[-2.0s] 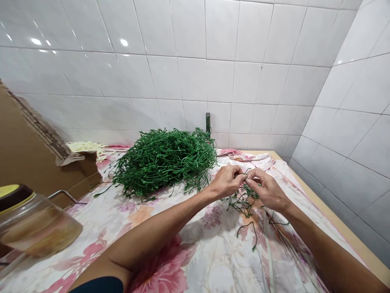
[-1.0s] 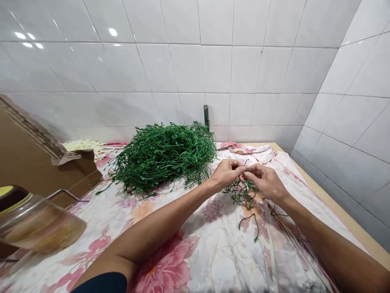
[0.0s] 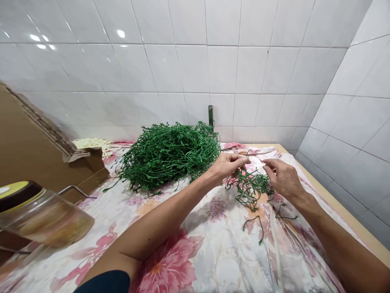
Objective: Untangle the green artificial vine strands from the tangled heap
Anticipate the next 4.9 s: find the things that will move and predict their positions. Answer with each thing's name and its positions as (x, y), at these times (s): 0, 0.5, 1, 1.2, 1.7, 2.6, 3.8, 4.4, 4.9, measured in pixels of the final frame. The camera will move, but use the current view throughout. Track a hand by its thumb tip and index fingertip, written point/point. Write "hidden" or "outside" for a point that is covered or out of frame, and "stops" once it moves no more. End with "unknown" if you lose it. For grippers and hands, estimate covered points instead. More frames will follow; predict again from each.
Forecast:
green artificial vine sprig: (240, 169) (242, 168) (238, 164) (239, 165) (242, 166) (248, 171) (248, 170) (246, 172) (246, 172)
left hand: (252, 159)/(250, 166) (253, 161)/(245, 171) (244, 148)/(244, 155) (244, 153)/(245, 154) (246, 158)/(249, 159) (245, 167)/(249, 169) (248, 171)/(251, 170) (246, 171)/(250, 170) (248, 170)/(244, 173)
right hand: (264, 166)/(261, 163) (262, 162)/(259, 167) (268, 159)/(264, 163) (266, 161)/(262, 165) (260, 166)/(257, 163) (254, 171)/(254, 172) (260, 168)/(262, 170) (258, 166)/(258, 162) (256, 166)/(257, 164)

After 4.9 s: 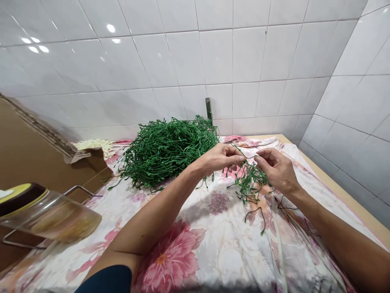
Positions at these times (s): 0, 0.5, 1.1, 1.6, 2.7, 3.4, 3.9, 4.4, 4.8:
right hand: (256, 158)/(257, 156) (256, 158)/(256, 155) (254, 158)/(256, 154) (250, 159)/(249, 153) (248, 157)/(248, 161) (252, 156)/(250, 161) (253, 159)/(253, 164) (251, 166)/(250, 169) (256, 157)/(253, 162)

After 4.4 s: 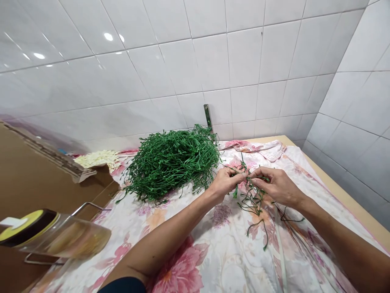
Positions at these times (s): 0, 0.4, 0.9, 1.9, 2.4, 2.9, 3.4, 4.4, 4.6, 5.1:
green artificial vine sprig: (247, 176) (246, 175) (246, 178) (247, 178) (247, 178) (242, 172) (240, 172) (244, 178) (243, 179) (238, 171)
left hand: (250, 174)/(242, 183) (250, 174)/(245, 182) (251, 176)/(249, 182) (250, 178)/(250, 182) (249, 180)/(248, 181) (242, 170)/(240, 174) (242, 166)/(239, 170) (250, 173)/(245, 181) (250, 176)/(246, 180) (239, 163)/(239, 169)
right hand: (252, 180)/(251, 182) (256, 171)/(253, 174) (249, 180)/(252, 184) (248, 179)/(251, 184) (250, 182)/(253, 184) (270, 164)/(273, 166) (271, 163)/(271, 164) (247, 180)/(248, 186) (248, 182)/(249, 190) (248, 186)/(244, 186)

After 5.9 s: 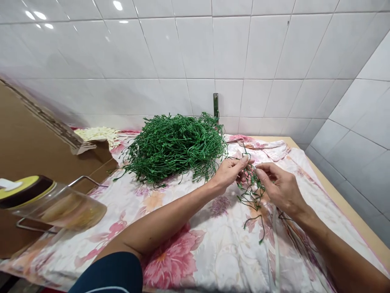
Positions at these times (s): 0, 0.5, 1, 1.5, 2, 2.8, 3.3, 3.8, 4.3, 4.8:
green artificial vine sprig: (247, 170) (253, 172) (256, 172) (252, 172) (254, 172) (252, 176) stops
left hand: (250, 156)/(254, 170) (254, 161)/(258, 175) (259, 174)/(259, 175) (254, 175)/(254, 170) (260, 178)/(254, 177) (251, 172)/(249, 173) (250, 173)/(249, 178) (253, 175)/(250, 179) stops
right hand: (258, 171)/(256, 170) (258, 171)/(258, 176) (260, 168)/(262, 174) (256, 174)/(255, 175) (257, 175)/(255, 176) (255, 173)/(255, 177) (255, 176)/(252, 177) (258, 174)/(258, 175) (257, 175)/(257, 179) (257, 180)/(258, 179)

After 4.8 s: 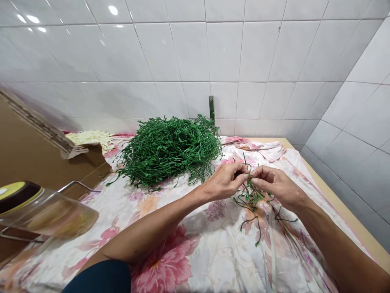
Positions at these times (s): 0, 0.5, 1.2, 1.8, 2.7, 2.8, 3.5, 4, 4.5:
green artificial vine sprig: (249, 180) (249, 181) (249, 179) (250, 179) (247, 176) (247, 177) (244, 172) (237, 166) (242, 171)
left hand: (249, 177)/(246, 181) (251, 179)/(248, 183) (252, 176)/(248, 181) (252, 174)/(246, 179) (247, 171)/(247, 176) (250, 172)/(249, 176) (246, 171)/(242, 177) (238, 161)/(233, 169) (245, 161)/(238, 170)
right hand: (252, 181)/(253, 180) (253, 183)/(252, 179) (251, 178)/(251, 178) (253, 177)/(251, 179) (252, 176)/(251, 177) (251, 177)/(250, 177) (249, 180)/(248, 184) (250, 179)/(249, 182) (260, 169)/(257, 169)

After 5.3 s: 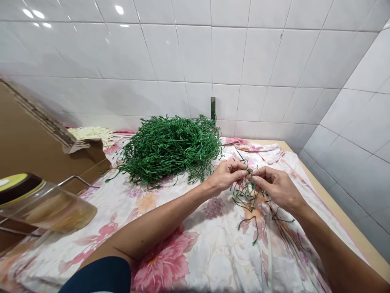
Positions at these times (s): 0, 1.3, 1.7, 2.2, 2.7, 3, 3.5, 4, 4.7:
green artificial vine sprig: (247, 175) (246, 179) (244, 181) (244, 180) (245, 180) (244, 181) (241, 170) (245, 174) (248, 176)
left hand: (252, 174)/(250, 176) (248, 175)/(246, 180) (249, 175)/(244, 182) (251, 176)/(243, 182) (252, 175)/(242, 181) (249, 177)/(243, 181) (244, 164)/(240, 170) (249, 168)/(247, 172) (253, 170)/(245, 175)
right hand: (253, 177)/(252, 179) (249, 184)/(249, 179) (249, 180)/(248, 179) (251, 182)/(248, 182) (250, 182)/(248, 183) (248, 185)/(246, 189) (265, 179)/(261, 180) (250, 178)/(250, 176) (260, 174)/(258, 174)

